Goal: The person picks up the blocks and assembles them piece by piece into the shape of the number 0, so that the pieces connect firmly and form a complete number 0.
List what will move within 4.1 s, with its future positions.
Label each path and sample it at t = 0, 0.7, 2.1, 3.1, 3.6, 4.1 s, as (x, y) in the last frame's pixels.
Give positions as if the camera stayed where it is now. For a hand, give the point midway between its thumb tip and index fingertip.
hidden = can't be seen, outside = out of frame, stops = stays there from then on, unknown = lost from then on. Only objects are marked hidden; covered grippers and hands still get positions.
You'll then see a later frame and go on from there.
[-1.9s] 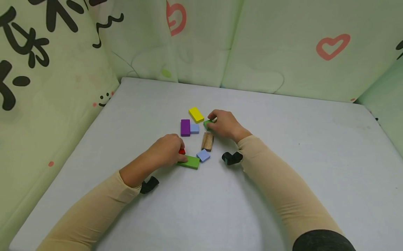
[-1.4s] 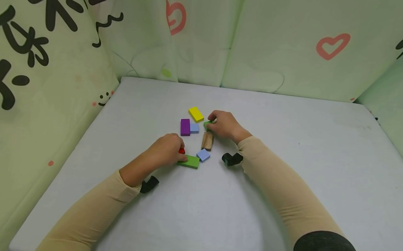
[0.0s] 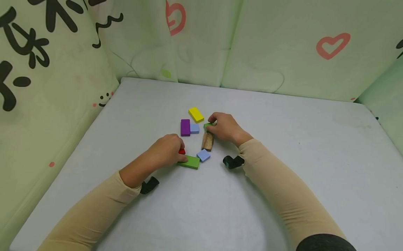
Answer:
right hand: (213, 125) (213, 125) (213, 126) (215, 124) (217, 130) (214, 141)

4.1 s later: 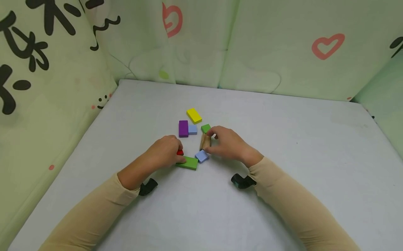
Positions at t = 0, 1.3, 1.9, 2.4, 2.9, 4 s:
left hand: (189, 156) (190, 157) (188, 135) (190, 129) stops
right hand: (212, 142) (208, 151) stops

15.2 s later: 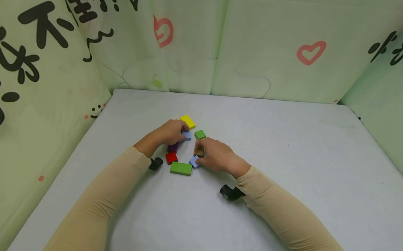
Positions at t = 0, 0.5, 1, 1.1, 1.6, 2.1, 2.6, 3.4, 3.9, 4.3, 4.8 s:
light blue square block: (186, 135) (186, 133) (183, 131) (183, 130) stops
left hand: (193, 134) (192, 132) (189, 130) (189, 129) (188, 128) stops

